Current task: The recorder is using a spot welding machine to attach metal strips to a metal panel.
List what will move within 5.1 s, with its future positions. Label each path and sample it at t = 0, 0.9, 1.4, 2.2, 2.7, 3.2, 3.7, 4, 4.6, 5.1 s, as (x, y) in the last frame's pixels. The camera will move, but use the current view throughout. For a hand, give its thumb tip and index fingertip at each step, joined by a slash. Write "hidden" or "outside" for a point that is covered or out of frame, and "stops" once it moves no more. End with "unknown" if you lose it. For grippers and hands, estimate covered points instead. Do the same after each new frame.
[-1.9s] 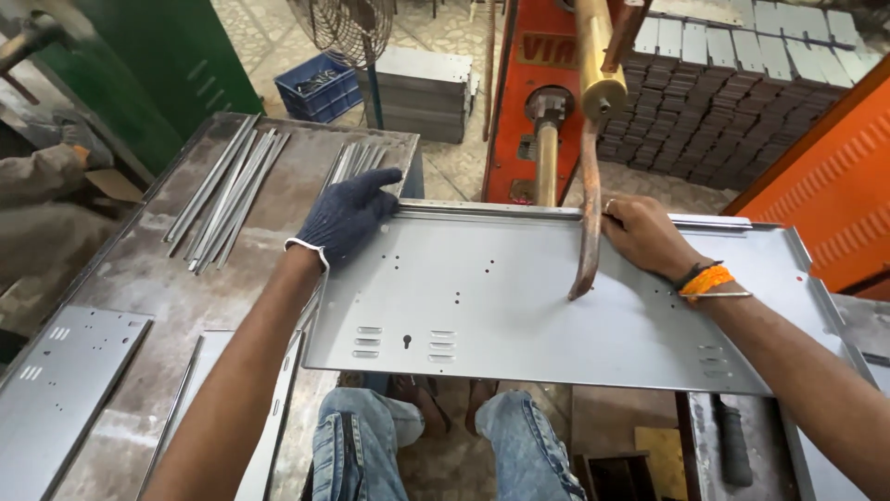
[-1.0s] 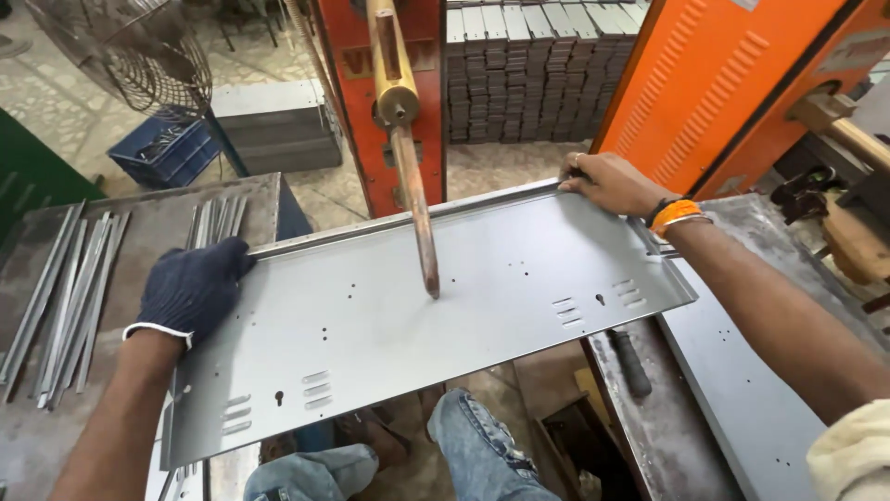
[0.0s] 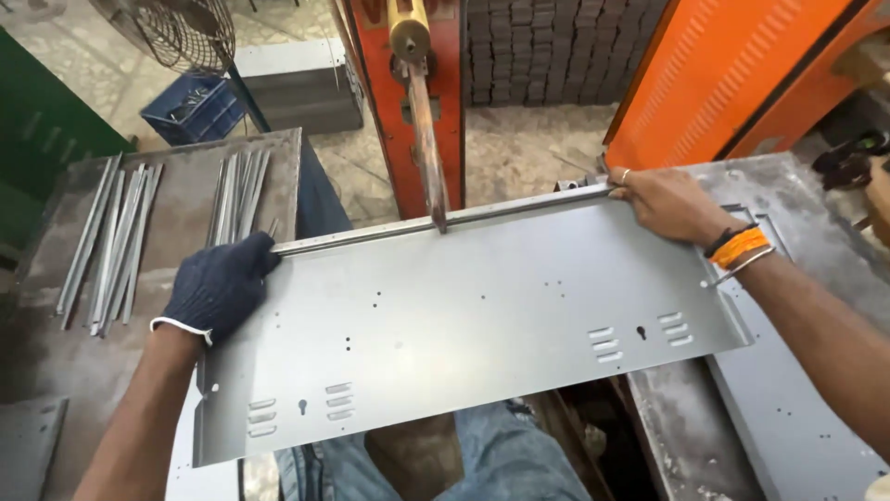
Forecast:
grey vented metal panel: (466, 320) (539, 304) (561, 310) (618, 316) (476, 306) (374, 341) (365, 351) (330, 353) (293, 373) (346, 428)
long metal spacer bar: (445, 217) (540, 205) (561, 217) (612, 219) (457, 205) (377, 230) (358, 244) (328, 240) (284, 274) (318, 325)
thin metal strip: (445, 224) (540, 212) (561, 222) (612, 226) (457, 212) (377, 237) (358, 251) (328, 247) (283, 281) (318, 332)
left hand: (268, 263)/(261, 262) (367, 239)/(358, 241) (372, 252)/(368, 249) (424, 227)/(430, 226) (263, 222)/(274, 236) (388, 241)/(381, 229) (402, 242)/(386, 245) (392, 238)/(361, 246) (347, 267)/(320, 274) (391, 319)/(357, 330)
right hand: (621, 189)/(623, 186) (579, 209)/(594, 204) (588, 224)/(598, 220) (645, 210)/(668, 204) (562, 204)/(571, 187) (473, 219)/(497, 221) (471, 230)/(497, 225) (475, 219)/(485, 211) (508, 228)/(507, 231) (512, 279)/(510, 258)

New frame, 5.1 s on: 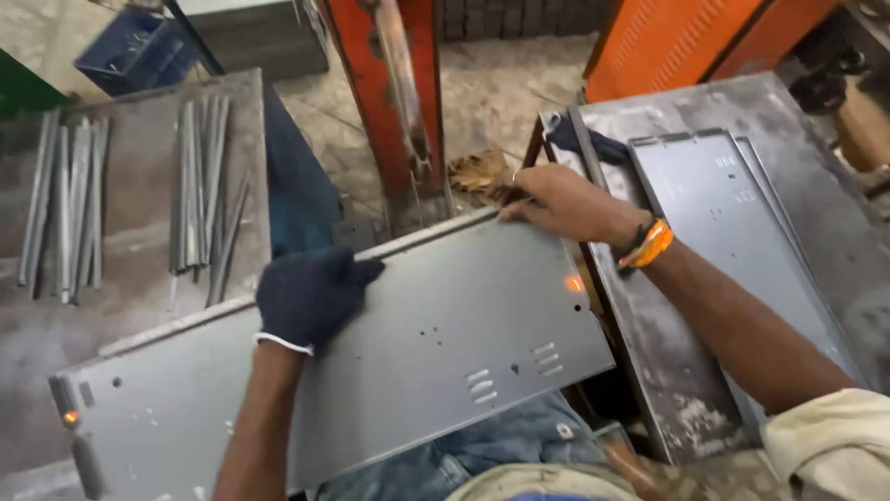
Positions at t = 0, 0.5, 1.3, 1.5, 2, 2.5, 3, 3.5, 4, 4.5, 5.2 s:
grey vented metal panel: (341, 369) (448, 455) (411, 475) (314, 471) outside (195, 498) (226, 392) stops
grey vented metal panel: (737, 250) (737, 250) (737, 250) (737, 250) (737, 250) (737, 250) (737, 250) (804, 268) (858, 270) (778, 130) (485, 203)
long metal spacer bar: (306, 278) (429, 345) (560, 302) (587, 268) (450, 334) (458, 334) (602, 322) (725, 297) (801, 260) outside (763, 131)
thin metal strip: (306, 285) (429, 350) hidden hidden hidden hidden hidden hidden hidden hidden hidden
left hand: (380, 270)/(346, 283) (468, 360)/(440, 351) (416, 368)/(403, 365) (261, 407)/(261, 397) outside (179, 416)/(168, 410) (577, 308)/(582, 305) (608, 299)/(615, 304) (642, 293)/(649, 297) (600, 227)/(589, 211) (445, 259)/(465, 230)
right hand: (500, 223)/(498, 202) (525, 342)/(508, 300) (594, 305)/(597, 285) (628, 300)/(645, 290) (487, 342)/(497, 328) (496, 351)/(503, 339) (587, 340)/(601, 334) (701, 287)/(717, 286) (792, 280)/(806, 261) outside/(864, 229) (727, 137)/(699, 144)

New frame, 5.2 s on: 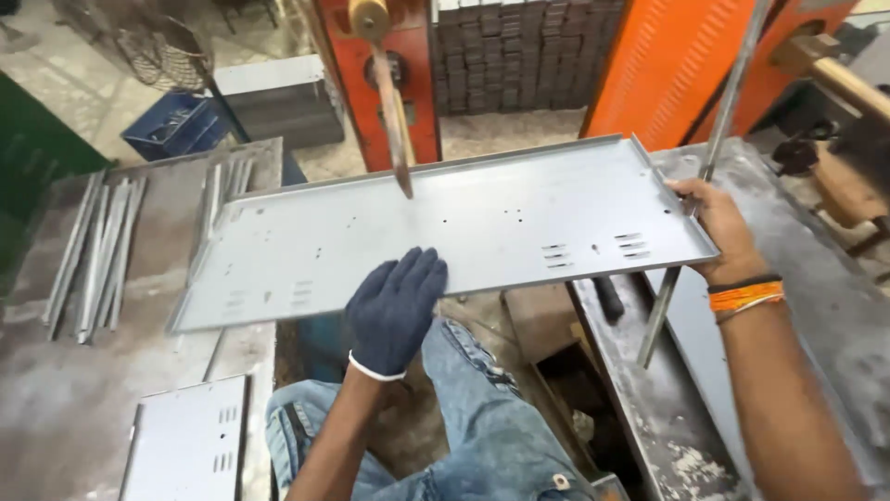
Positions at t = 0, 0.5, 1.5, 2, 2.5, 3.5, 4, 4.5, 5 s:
grey vented metal panel: (445, 234) (323, 216) (328, 231) (316, 212) (366, 231) (345, 222) (341, 232) (352, 228) (384, 231)
long metal spacer bar: (706, 174) (526, 193) (420, 154) (422, 163) (403, 163) (381, 162) (382, 167) (387, 163) (397, 163)
thin metal strip: hidden hidden (209, 319) (221, 332) (262, 294) (389, 174) (386, 175) (391, 171) (399, 172)
left hand: (421, 290)/(437, 264) (422, 296)/(430, 265) (194, 355)/(184, 351) (200, 374)/(199, 377) unknown
right hand: (676, 180)/(654, 186) (516, 202)/(513, 192) (435, 156)/(442, 154) (424, 164)/(426, 152) (405, 162)/(411, 157) (409, 164)/(407, 157) (413, 163)/(416, 159) (413, 165)/(415, 159) (509, 142)/(503, 131)

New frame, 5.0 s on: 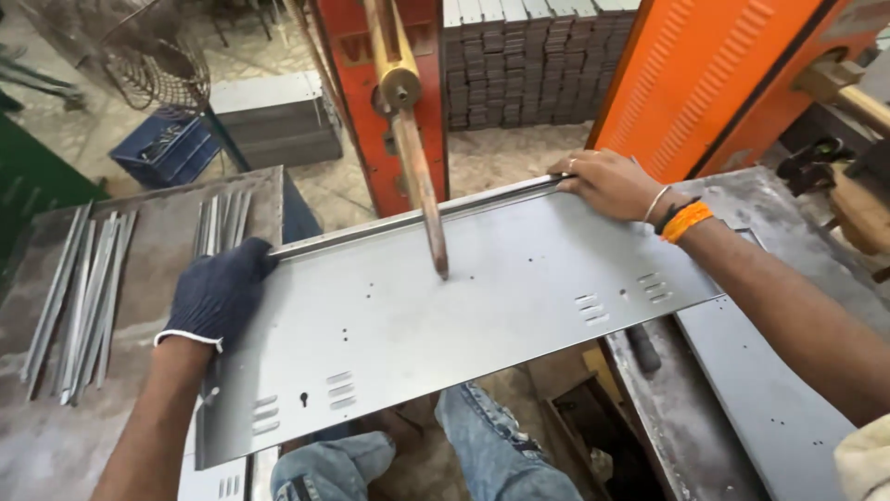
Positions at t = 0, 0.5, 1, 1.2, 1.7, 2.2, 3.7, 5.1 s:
grey vented metal panel: (452, 309) (446, 310) (466, 348) (464, 358) (500, 361) (554, 352) (494, 356) (335, 425)
long metal spacer bar: (438, 207) (438, 212) (450, 241) (447, 250) (482, 253) (537, 253) (474, 249) (314, 304)
thin metal strip: (438, 216) (438, 219) (450, 248) (447, 256) (482, 260) (537, 260) (475, 256) (314, 312)
left hand: (262, 268)/(263, 264) (265, 268)/(258, 268) (262, 300)/(256, 298) (263, 311)/(256, 309) (294, 310)/(288, 308) (361, 292)/(355, 290) (284, 290)/(286, 299) (399, 291)/(379, 294)
right hand: (558, 187)/(550, 173) (574, 178)/(585, 177) (593, 208)/(611, 208) (596, 212)/(613, 212) (574, 243)/(587, 228) (579, 245)/(593, 240) (549, 244)/(557, 227) (474, 268)/(479, 256)

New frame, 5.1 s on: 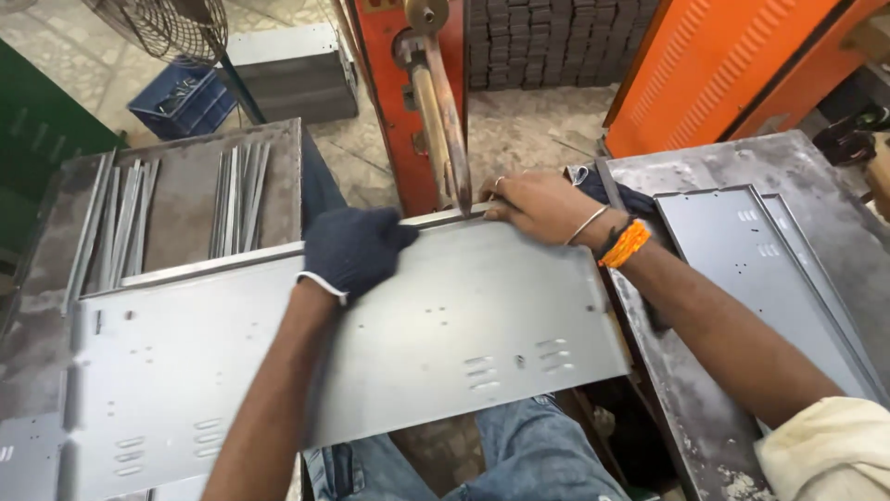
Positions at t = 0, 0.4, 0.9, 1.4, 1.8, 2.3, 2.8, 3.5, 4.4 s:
grey vented metal panel: (355, 355) (298, 359) (308, 359) (307, 375) (365, 413) (457, 484) (471, 483) (433, 482) (184, 456)
long metal spacer bar: (334, 242) (278, 249) (296, 259) (284, 272) (322, 315) (421, 393) (455, 391) (533, 340) (524, 388)
thin metal strip: (334, 249) (278, 256) (296, 266) (284, 279) (322, 322) (420, 399) (456, 396) hidden hidden
left hand: (416, 231)/(396, 235) (366, 240)/(341, 248) (363, 248)/(343, 256) (363, 256)/(340, 266) (392, 292)/(368, 299) (485, 376)/(461, 384) (469, 426)/(448, 401) (394, 427)/(378, 423) (487, 371)/(499, 369)
right hand: (490, 211)/(496, 201) (494, 206)/(501, 205) (508, 210)/(502, 208) (499, 205)/(502, 208) (505, 216)/(501, 216) (590, 334)/(579, 316) (537, 392)/(525, 354) (632, 303)/(629, 288) (530, 411)/(542, 391)

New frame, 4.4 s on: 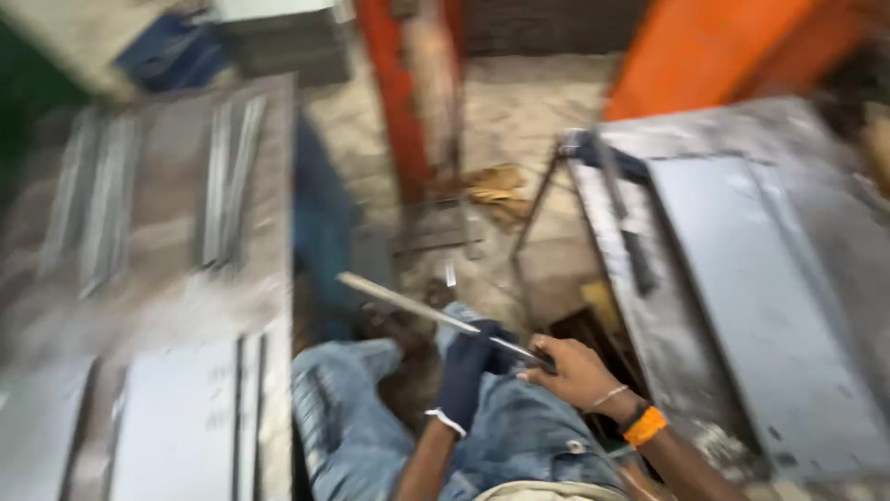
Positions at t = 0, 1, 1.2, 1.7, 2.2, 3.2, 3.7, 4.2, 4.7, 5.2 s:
grey vented metal panel: (765, 306) (834, 261) (815, 174) (626, 244) (472, 187) (456, 157) (441, 154) (455, 165) (457, 168) (462, 174)
long metal spacer bar: (521, 351) (846, 246) outside outside (726, 135) (501, 80) (489, 77) (491, 77) (497, 82) (474, 85)
thin metal strip: hidden hidden hidden hidden hidden hidden (246, 176) (241, 222) (232, 219) (105, 209)
left hand: (485, 333)/(497, 332) (634, 287)/(636, 277) (654, 228)/(647, 213) (506, 305)/(525, 282) (451, 255)/(463, 220) (309, 262)/(288, 252) (255, 247)/(250, 248) (248, 294)/(244, 300) (220, 306)/(212, 318) (137, 374)/(148, 370)
right hand: (526, 374)/(540, 355) (826, 238)/(847, 243) outside outside/(824, 155) (705, 131)/(741, 128) (498, 81)/(503, 80) (511, 78)/(515, 79) (503, 83)/(512, 80) (489, 82)/(498, 81) (473, 84)/(479, 82)

